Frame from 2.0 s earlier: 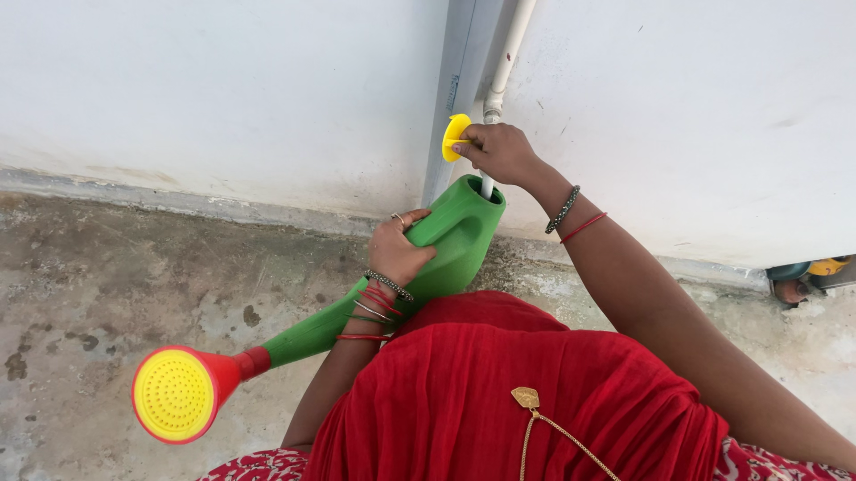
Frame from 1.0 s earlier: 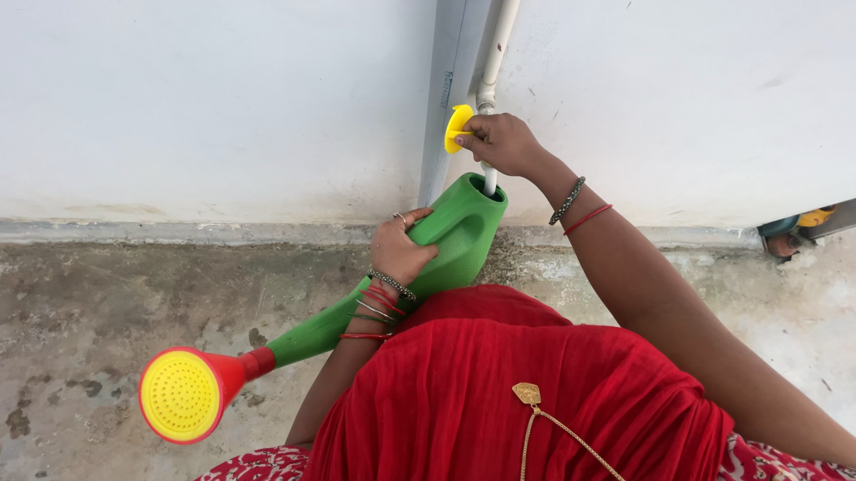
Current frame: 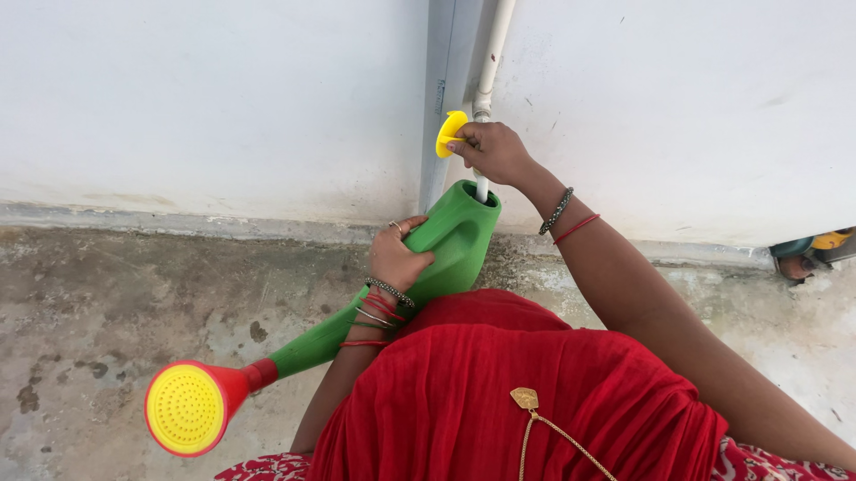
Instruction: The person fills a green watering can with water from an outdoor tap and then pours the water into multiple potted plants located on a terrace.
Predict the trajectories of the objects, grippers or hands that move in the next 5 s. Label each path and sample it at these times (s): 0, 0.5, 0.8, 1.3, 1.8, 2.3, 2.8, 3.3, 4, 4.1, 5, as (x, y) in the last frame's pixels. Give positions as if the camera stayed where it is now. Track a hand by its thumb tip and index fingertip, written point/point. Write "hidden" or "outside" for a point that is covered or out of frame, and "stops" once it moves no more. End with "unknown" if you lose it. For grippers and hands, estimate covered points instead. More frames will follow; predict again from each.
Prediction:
green watering can: (425, 267) (428, 271) (427, 270) (429, 270) (430, 272) (429, 270) (430, 275) (428, 275) (420, 299) (429, 304) (638, 424)
round yellow lid: (451, 134) (449, 132) (447, 133) (448, 131) (449, 129) (449, 128) (452, 126) (468, 113) (539, 232) (537, 256) (726, 463)
left hand: (428, 254)/(426, 218) (431, 259)/(426, 222) (430, 259)/(424, 222) (433, 259)/(426, 221) (433, 260)/(426, 222) (433, 259)/(424, 221) (432, 262)/(426, 225) (432, 262)/(425, 225) (445, 291)/(447, 253) (454, 302)/(461, 265) (653, 460)/(689, 438)
right hand: (450, 148)/(454, 149) (451, 141)/(455, 147) (452, 142)/(451, 148) (454, 138)/(453, 146) (453, 136)/(451, 145) (454, 135)/(452, 144) (455, 134)/(454, 143) (465, 122)/(464, 131) (558, 226)/(549, 243) (553, 249)/(547, 270) (737, 451)/(717, 463)

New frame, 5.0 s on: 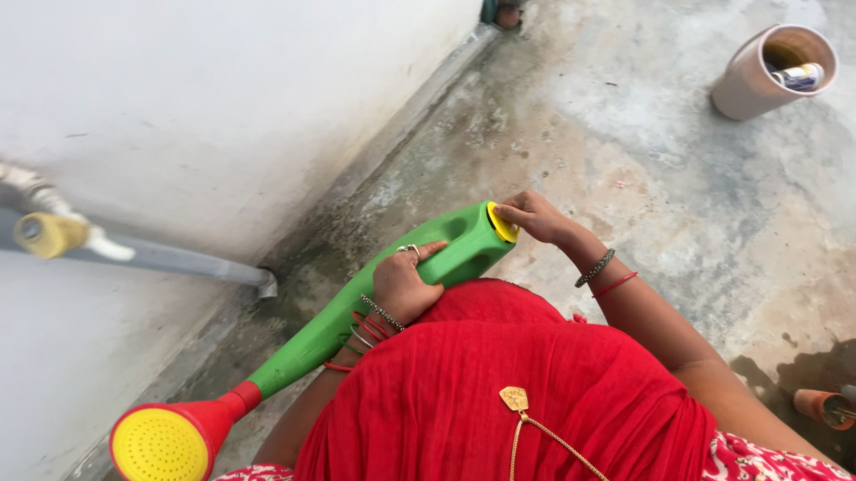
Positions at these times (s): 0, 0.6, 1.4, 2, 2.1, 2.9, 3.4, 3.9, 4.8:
green watering can: (408, 274) (564, 164) outside outside outside outside outside outside outside
round yellow lid: (503, 222) (635, 160) outside outside outside outside outside outside outside
left hand: (438, 285)/(444, 244) (581, 175)/(595, 146) outside outside outside outside outside outside outside
right hand: (496, 209)/(503, 226) (647, 150)/(649, 151) outside outside outside outside outside outside outside

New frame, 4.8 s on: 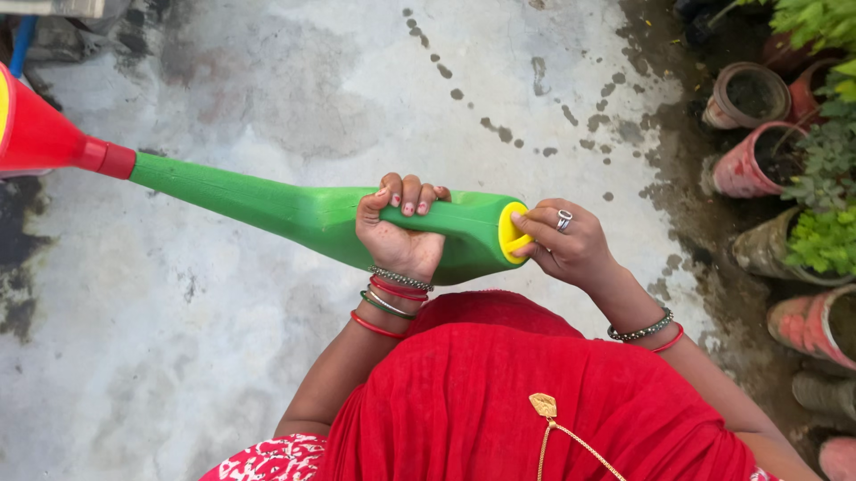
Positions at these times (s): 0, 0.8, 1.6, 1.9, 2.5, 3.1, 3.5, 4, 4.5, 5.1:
green watering can: (395, 231) outside outside outside outside outside outside outside outside outside
round yellow lid: (514, 232) outside outside outside outside outside outside outside outside outside
left hand: (385, 192)/(390, 206) outside outside outside outside outside outside outside outside outside
right hand: (511, 248)/(513, 218) outside outside outside outside outside outside outside outside outside

